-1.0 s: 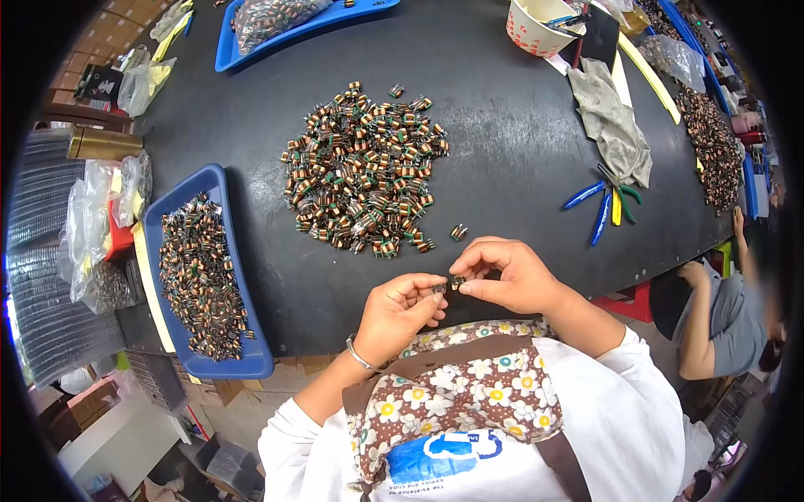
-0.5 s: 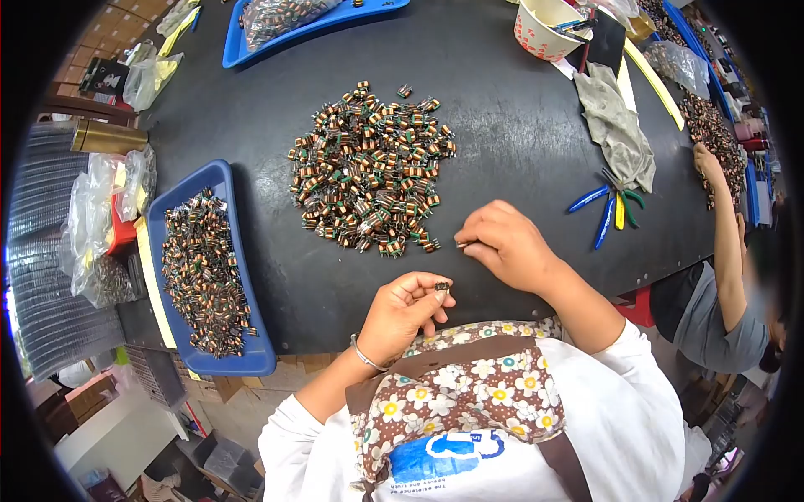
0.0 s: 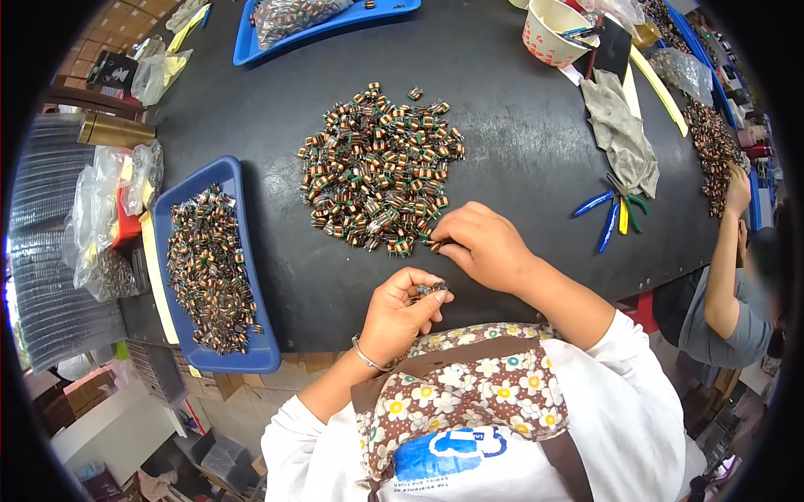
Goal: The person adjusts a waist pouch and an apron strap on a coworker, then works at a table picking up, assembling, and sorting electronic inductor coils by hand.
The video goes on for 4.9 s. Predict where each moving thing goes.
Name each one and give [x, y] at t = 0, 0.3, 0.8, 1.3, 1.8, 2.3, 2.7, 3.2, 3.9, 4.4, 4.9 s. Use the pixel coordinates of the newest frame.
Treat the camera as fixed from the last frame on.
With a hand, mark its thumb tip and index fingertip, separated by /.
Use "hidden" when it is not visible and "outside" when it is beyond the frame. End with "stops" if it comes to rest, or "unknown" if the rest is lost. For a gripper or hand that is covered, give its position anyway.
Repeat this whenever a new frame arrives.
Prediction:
bunch of copper inductor coils: [428, 290] [422, 287] [420, 288] [415, 287] [410, 283] [417, 287] [418, 290] [422, 327] [422, 321] [428, 287] [422, 286]
copper inductor coil: [436, 245] [437, 280] hidden hidden hidden hidden hidden hidden hidden hidden hidden
copper inductor coil: hidden hidden [429, 246] [431, 258] [433, 270] hidden hidden hidden hidden hidden hidden
copper inductor coil: hidden hidden hidden hidden hidden [440, 201] [436, 214] [452, 246] hidden hidden hidden
left hand: [440, 291]/[438, 284] [441, 286]/[435, 276] [434, 289]/[428, 277] [433, 287]/[426, 276] [430, 282]/[420, 273] [437, 287]/[428, 279] [435, 291]/[430, 282] [438, 296]/[440, 313] [437, 286]/[454, 303] [442, 287]/[442, 280] [437, 285]/[438, 277]
right hand: [448, 247]/[446, 234] [453, 281]/[447, 273] [434, 249]/[436, 236] [437, 252]/[428, 243] [447, 273]/[449, 264] [457, 207]/[459, 202] [446, 221]/[447, 208] [457, 255]/[455, 239] [445, 217]/[441, 206] [446, 144]/[438, 139] [465, 144]/[455, 132]

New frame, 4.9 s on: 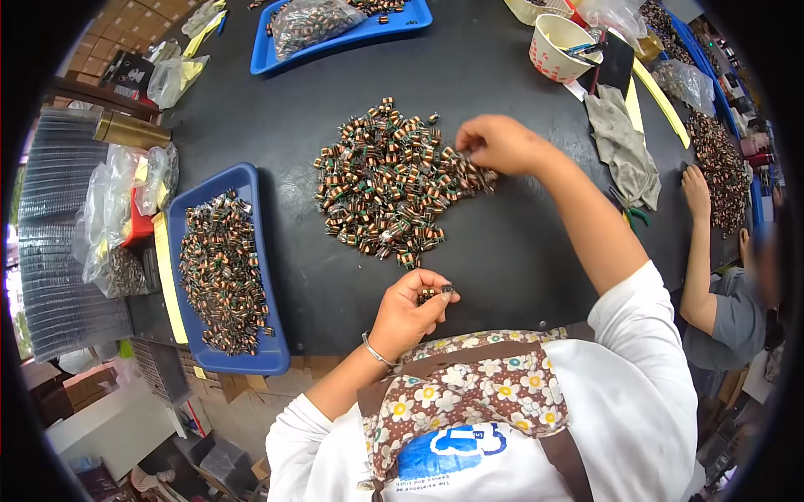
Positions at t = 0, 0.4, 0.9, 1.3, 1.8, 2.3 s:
bunch of copper inductor coils: [431, 294] [429, 317] [445, 330] [457, 310] stops
copper inductor coil: hidden [528, 258] [510, 295] [478, 307] hidden hidden
copper inductor coil: hidden [511, 259] [511, 259] [512, 262] [492, 299] hidden
left hand: [445, 293]/[446, 286] [442, 298]/[446, 291] [472, 306]/[478, 307] [474, 312]/[476, 306] [475, 309]/[473, 301] [472, 306]/[468, 297]
right hand: [474, 160]/[464, 147] [530, 224]/[523, 214] [521, 304]/[515, 291] [517, 273]/[517, 262] [499, 294]/[499, 287] [490, 272]/[490, 263]

